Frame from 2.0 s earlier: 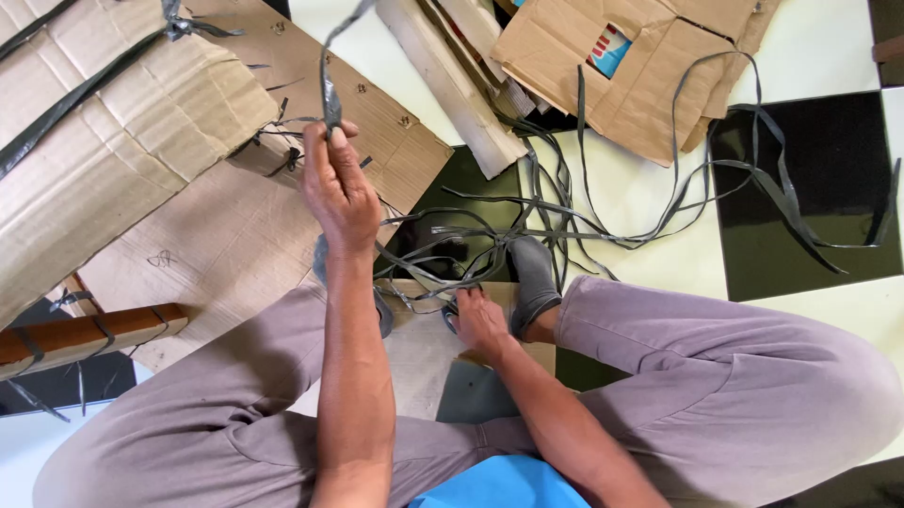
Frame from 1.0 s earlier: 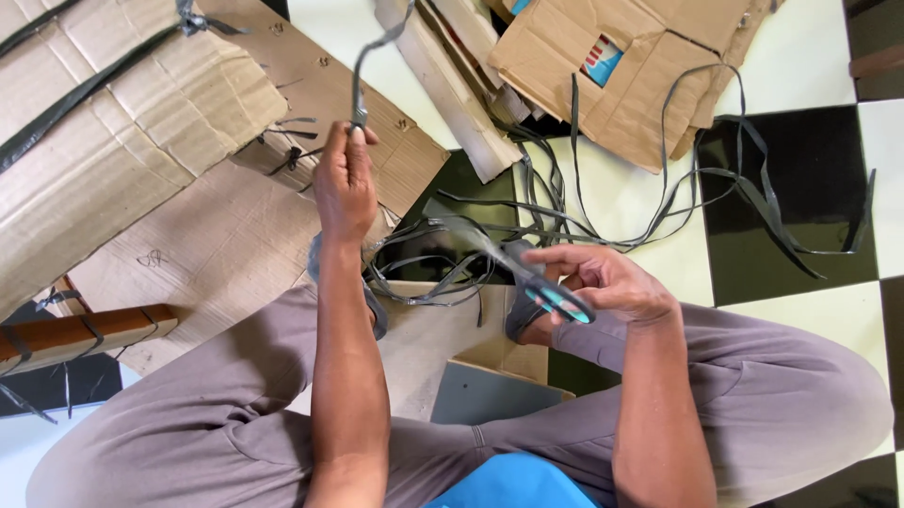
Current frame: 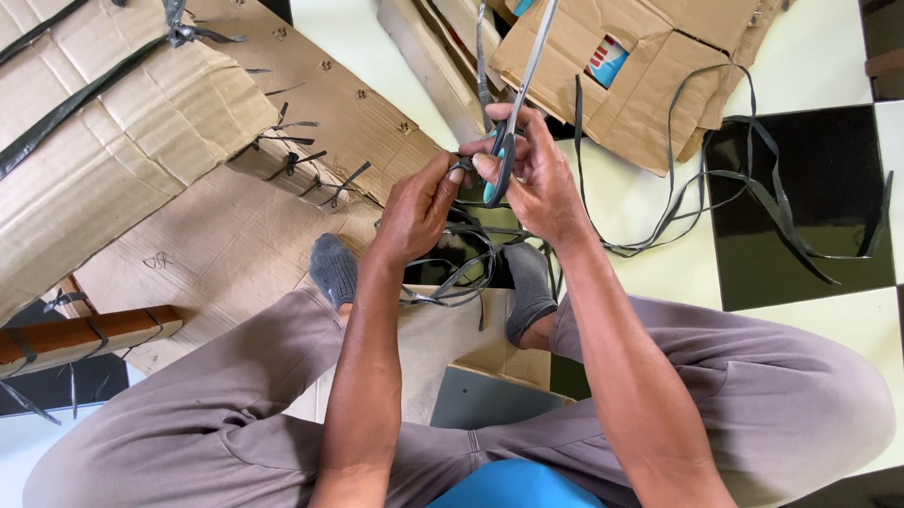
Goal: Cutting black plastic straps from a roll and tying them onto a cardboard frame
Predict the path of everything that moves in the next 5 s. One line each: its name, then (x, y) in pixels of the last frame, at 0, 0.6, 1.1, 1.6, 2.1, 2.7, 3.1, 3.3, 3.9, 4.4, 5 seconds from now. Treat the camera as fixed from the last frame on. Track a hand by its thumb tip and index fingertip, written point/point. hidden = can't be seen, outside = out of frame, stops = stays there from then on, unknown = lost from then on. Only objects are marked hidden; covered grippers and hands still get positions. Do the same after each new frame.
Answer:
scissors with black and teal handles: (513, 117) (511, 121) (498, 219) (488, 211) (485, 200) (504, 196) (490, 213) (474, 231) (480, 222) stops
bunch of black plastic straps: (460, 167) (447, 165) (407, 140) (435, 159) (445, 161) (423, 150) (342, 139) (317, 150) (352, 165) (389, 174) (405, 180)
left hand: (460, 173)/(467, 182) (449, 164)/(485, 151) (391, 135)/(423, 107) (425, 159)/(454, 135) (439, 159)/(476, 151) (415, 154)/(442, 160) (339, 141)/(366, 133) (309, 157)/(345, 170) (356, 172)/(382, 186) (390, 177)/(414, 189) (405, 182)/(426, 191)
right hand: (480, 163)/(494, 110) (475, 176)/(482, 122) (519, 263)/(486, 224) (517, 248)/(478, 220) (510, 232)/(469, 208) (510, 236)/(487, 201) (484, 232)/(493, 225) (482, 250)/(489, 242) (498, 32)/(504, 15) outside outside

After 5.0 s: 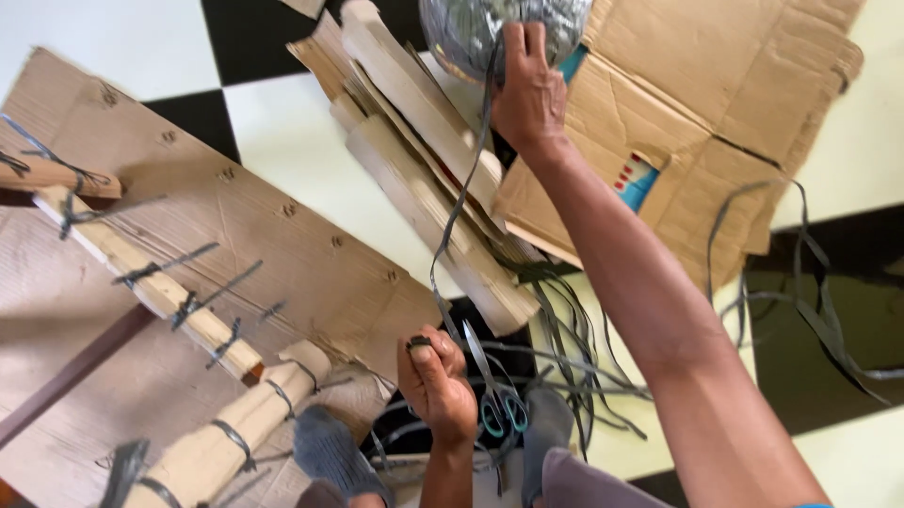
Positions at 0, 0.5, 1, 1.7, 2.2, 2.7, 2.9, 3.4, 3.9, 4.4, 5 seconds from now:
plastic-wrapped roll of black strap: (501, 34) (596, 140) (608, 234) (640, 320) stops
bunch of black plastic straps: (420, 343) (414, 346) (457, 351) (448, 272) (343, 276) (473, 297) (416, 279) (488, 299) (450, 242) (491, 298) (430, 296)
left hand: (420, 349)/(443, 350) (413, 353)/(438, 356) (450, 358)/(487, 369) (445, 325)/(480, 329) (218, 244)/(265, 194) (434, 266)/(458, 289) (302, 185)/(335, 203) (431, 235)/(458, 272) (310, 217)/(356, 197) (413, 234)/(437, 258) (315, 243)/(321, 248)
right hand: (505, 74)/(509, 28) (573, 197)/(605, 163) (566, 295)/(603, 269) (489, 354)/(478, 287) (568, 321)/(550, 340) (505, 328)/(499, 344) (508, 355)/(509, 371) (513, 321)/(515, 333) (583, 297)/(594, 305) (527, 340)/(536, 337) (566, 354)/(579, 367)

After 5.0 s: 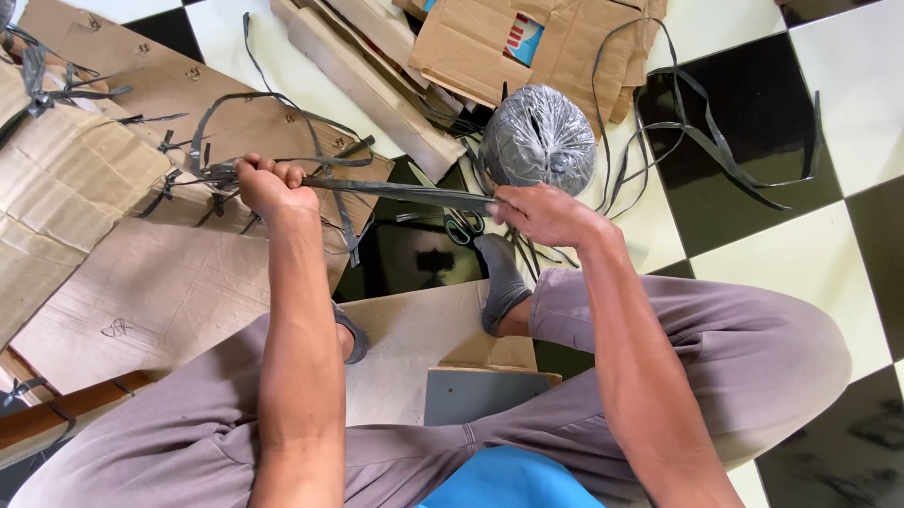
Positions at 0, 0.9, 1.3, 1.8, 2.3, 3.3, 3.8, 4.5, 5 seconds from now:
scissors with black and teal handles: (456, 220) (456, 220) (456, 220) (456, 220) (456, 220) (460, 215) (433, 213) (432, 238) (439, 227)
bunch of black plastic straps: (367, 188) (424, 180) (332, 138) (393, 193) (452, 186) (412, 179) (402, 172) (394, 169) (401, 168)
left hand: (241, 159)/(249, 162) (317, 128)/(343, 143) (326, 132)/(349, 144) (312, 152)/(329, 159) (458, 207)/(435, 190) (415, 182)/(432, 184) (413, 176)/(419, 172) (405, 170)/(408, 164) (412, 165)/(415, 160)
right hand: (496, 207)/(510, 224) (494, 199)/(501, 188) (508, 188)/(488, 127) (456, 201)/(456, 211) (486, 189)/(504, 198) (473, 244)/(478, 222) (457, 250)/(463, 229) (437, 278)/(437, 232) (452, 253)/(442, 231)

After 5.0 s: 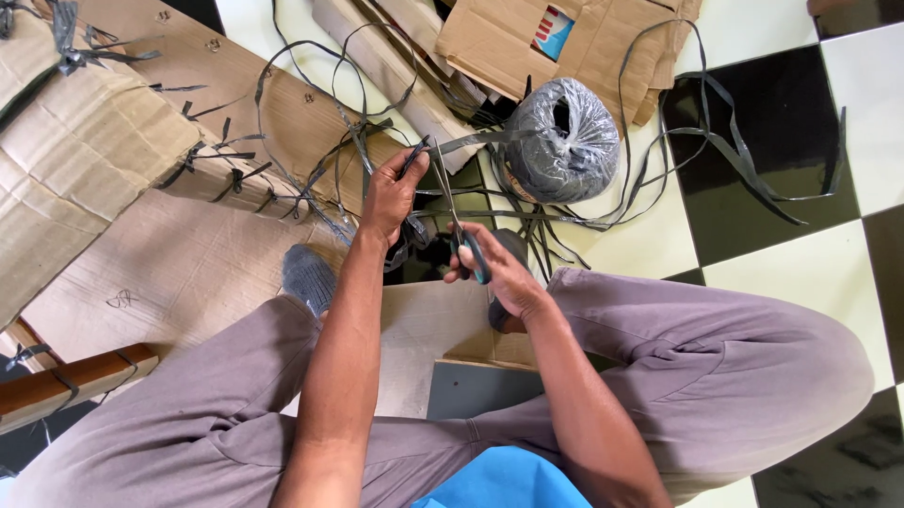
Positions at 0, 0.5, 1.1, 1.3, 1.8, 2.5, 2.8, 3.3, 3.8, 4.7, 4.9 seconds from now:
scissors with black and teal handles: (458, 226) (470, 206) (466, 199) (459, 203) (434, 229) (473, 201) (475, 196) (471, 199) (456, 216) (456, 256) (447, 273)
bunch of black plastic straps: (414, 158) (413, 151) (418, 148) (413, 148) (393, 158) (421, 148) (441, 157) (436, 159) (421, 171) (367, 152) (366, 155)
left hand: (425, 156)/(428, 151) (428, 153)/(433, 145) (429, 152)/(439, 151) (431, 160)/(433, 138) (461, 159)/(460, 124) (441, 150)/(446, 135) (454, 163)/(455, 142) (468, 168)/(455, 139) (469, 173)/(464, 157) (392, 127)/(391, 125) (395, 132)/(392, 128)
right hand: (460, 250)/(450, 226) (467, 232)/(461, 205) (468, 231)/(461, 200) (468, 242)/(454, 205) (462, 287)/(441, 230) (476, 236)/(467, 200) (478, 229)/(467, 198) (477, 232)/(463, 202) (468, 246)/(447, 217) (456, 283)/(470, 262) (454, 298)/(461, 288)

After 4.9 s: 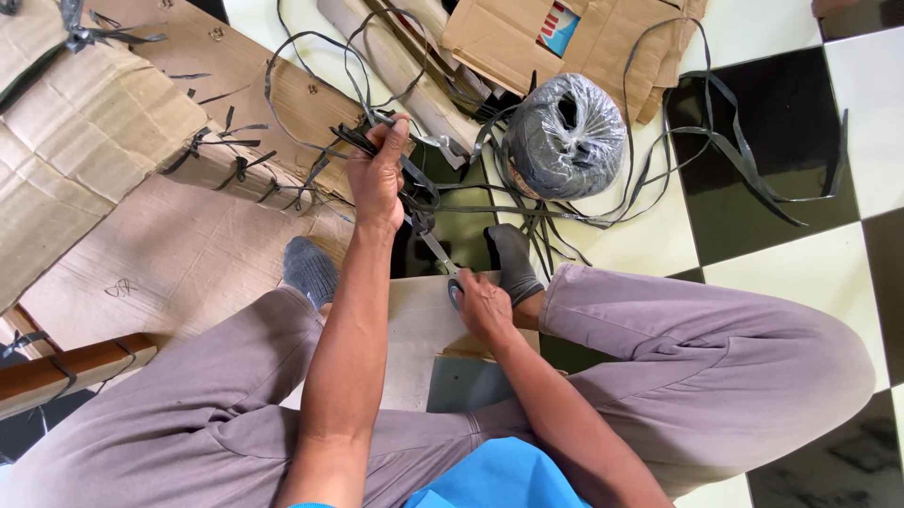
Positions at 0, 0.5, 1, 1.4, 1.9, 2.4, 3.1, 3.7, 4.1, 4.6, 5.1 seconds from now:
bunch of black plastic straps: (373, 147) (406, 153) (453, 162) (456, 162) (428, 160) (404, 163) (465, 154) (404, 119) (467, 164) (401, 144) (436, 170)
left hand: (402, 124)/(400, 121) (454, 143)/(446, 142) (487, 168)/(489, 157) (472, 155)/(490, 163) (395, 107)/(422, 131) (264, 108)/(276, 121) (460, 122)/(470, 145) (265, 100)/(305, 91) (436, 117)/(447, 141) (274, 113)/(315, 109) (362, 110)/(362, 135)
right hand: (455, 294)/(462, 283) (492, 209)/(495, 193) (489, 181)/(479, 190) (486, 179)/(483, 180) (446, 209)/(446, 185) (537, 164)/(549, 184) (491, 178)/(496, 184) (548, 133)/(566, 157) (481, 186)/(495, 178) (536, 148)/(550, 175) (502, 193)/(517, 201)

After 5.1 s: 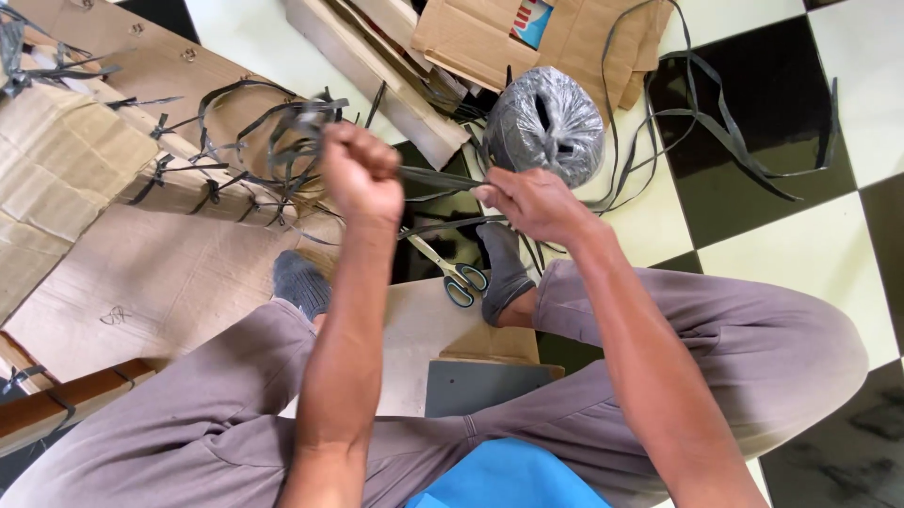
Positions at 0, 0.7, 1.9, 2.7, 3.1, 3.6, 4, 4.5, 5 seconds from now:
scissors with black and teal handles: (448, 268) (448, 268) (448, 268) (447, 268) (448, 257) (480, 290) (471, 247) (465, 215) (465, 220)
bunch of black plastic straps: (417, 175) (484, 139) (483, 185) (414, 161) (382, 149) (383, 151) (408, 153) (433, 175) (433, 177)
left hand: (340, 122)/(342, 146) (498, 181)/(462, 201) (493, 202)/(479, 190) (428, 157)/(429, 155) (393, 147)/(387, 141) (394, 147)/(389, 141) (416, 152)/(412, 141) (436, 176)/(435, 156) (435, 180)/(434, 160)
right hand: (482, 193)/(498, 200) (519, 160)/(535, 175) (509, 171)/(511, 184) (461, 293)/(461, 264) (451, 269)/(444, 259) (482, 331)/(478, 306) (478, 276)/(461, 252) (472, 239)/(457, 218) (470, 246)/(456, 223)

